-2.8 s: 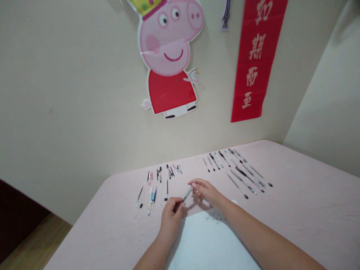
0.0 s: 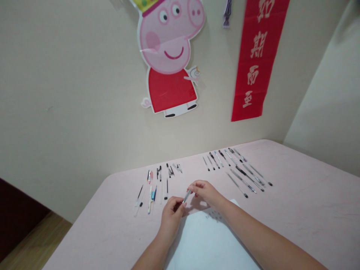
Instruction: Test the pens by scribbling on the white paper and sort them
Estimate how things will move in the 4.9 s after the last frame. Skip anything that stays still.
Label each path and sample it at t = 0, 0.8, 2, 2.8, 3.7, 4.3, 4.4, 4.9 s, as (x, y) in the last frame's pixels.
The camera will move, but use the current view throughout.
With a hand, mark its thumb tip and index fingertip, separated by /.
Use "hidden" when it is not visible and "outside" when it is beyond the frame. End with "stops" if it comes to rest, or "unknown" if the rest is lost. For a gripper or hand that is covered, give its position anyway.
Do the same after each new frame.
gray gel pen with black end: (186, 197) (186, 197) (186, 193) (208, 179) (237, 210) (237, 212) (237, 211) (229, 208)
left hand: (186, 202)/(186, 204) (185, 203)/(184, 207) (190, 203)/(188, 204) (188, 202)/(192, 207) (198, 226)/(206, 224) (205, 239)/(217, 233) stops
right hand: (188, 187)/(188, 191) (187, 188)/(185, 191) (189, 200)/(179, 188) (196, 181)/(193, 182) (225, 220)/(225, 221) (227, 220)/(225, 221) (227, 219)/(225, 220) (216, 222)/(216, 222)

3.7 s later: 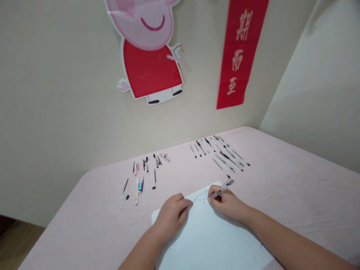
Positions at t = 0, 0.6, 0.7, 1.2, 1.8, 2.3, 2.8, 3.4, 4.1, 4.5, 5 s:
gray gel pen with black end: (221, 190) (221, 192) (221, 191) (214, 189) (210, 194) stops
left hand: (186, 209)/(193, 207) (192, 220)/(203, 212) (193, 219)/(203, 212) (194, 221)/(204, 212) (193, 220)/(202, 215) (191, 220)/(200, 215) (192, 220)/(200, 216) (191, 221)/(201, 212) stops
right hand: (211, 200)/(210, 201) (212, 200)/(211, 201) (212, 199)/(210, 200) (203, 203)/(202, 203) (204, 203)/(202, 204) (202, 204)/(201, 205) stops

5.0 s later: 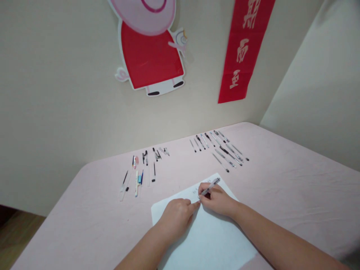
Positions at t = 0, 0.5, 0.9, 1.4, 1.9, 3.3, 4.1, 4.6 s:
gray gel pen with black end: (209, 188) (210, 187) (209, 188) (210, 188) (209, 187) (215, 183) (214, 173) (208, 158)
right hand: (202, 198)/(201, 199) (202, 196)/(201, 198) (203, 197)/(202, 198) (203, 196)/(201, 198) (203, 196)/(202, 198) (206, 182)/(198, 174) (212, 171)/(206, 163) (217, 164)/(207, 158)

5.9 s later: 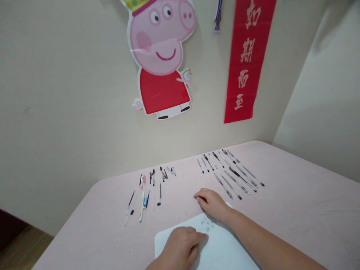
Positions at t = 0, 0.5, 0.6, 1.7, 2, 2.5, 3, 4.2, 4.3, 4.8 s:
black ink refill: (160, 191) (160, 191) (160, 191) (160, 191) (160, 191) (169, 189) (181, 195) (183, 203) (183, 203) (184, 208)
clear pen barrel: (154, 199) hidden hidden (168, 205) (168, 207) (170, 207) (171, 206) (166, 202) (167, 202) (178, 209)
black-tipped pen cap: (159, 204) hidden hidden (169, 212) (173, 211) (176, 210) (176, 208) (176, 205) stops
left hand: (194, 246)/(208, 239) (162, 206)/(166, 197) (161, 205)/(164, 196) (162, 212)/(171, 198) (164, 210)/(170, 204) (163, 212)/(170, 213) (164, 213)/(170, 214) (159, 205)/(165, 201) (159, 207)/(166, 201) (172, 214)/(178, 206)
right hand: (199, 198)/(193, 199) (199, 199)/(193, 199) (200, 199)/(193, 199) (199, 198)/(193, 199) (194, 200)/(192, 196) (180, 197)/(179, 195) (198, 206)/(196, 209) (197, 207)/(200, 207) (197, 207)/(199, 207) (189, 208)/(192, 203)

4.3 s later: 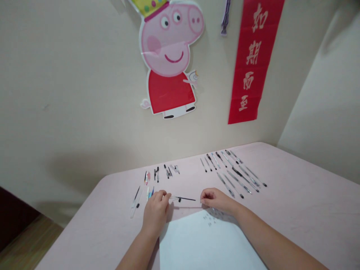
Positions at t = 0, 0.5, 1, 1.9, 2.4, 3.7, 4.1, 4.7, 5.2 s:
clear pen barrel: (172, 197) (182, 204) (186, 205) (183, 202) stops
black-tipped pen cap: (179, 200) (180, 198) (180, 199) hidden hidden (191, 201) (190, 201) (190, 202) (190, 204)
left hand: (164, 201)/(171, 196) (176, 208)/(182, 201) (182, 211)/(188, 206) (177, 207)/(183, 206) stops
right hand: (200, 203)/(202, 203) (193, 202)/(195, 198) (189, 205)/(192, 201) (192, 194)/(195, 201) (191, 197)/(193, 201) (190, 203)/(192, 201) (189, 204)/(190, 201) (190, 205)/(190, 204) (191, 205)/(191, 208)

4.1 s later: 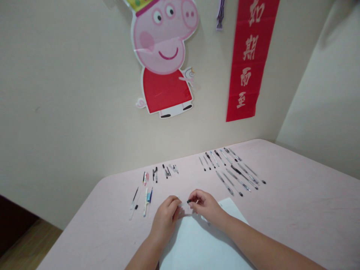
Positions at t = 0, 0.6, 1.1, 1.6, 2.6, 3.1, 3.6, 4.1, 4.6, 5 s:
right hand: (188, 204)/(189, 201) (189, 205)/(188, 204) (190, 205)/(189, 208) (190, 206)/(192, 212) (190, 204)/(195, 214) (190, 203)/(194, 213) (190, 204)/(193, 213) (190, 205)/(194, 214) (190, 207)/(192, 211) (190, 207)/(192, 214)

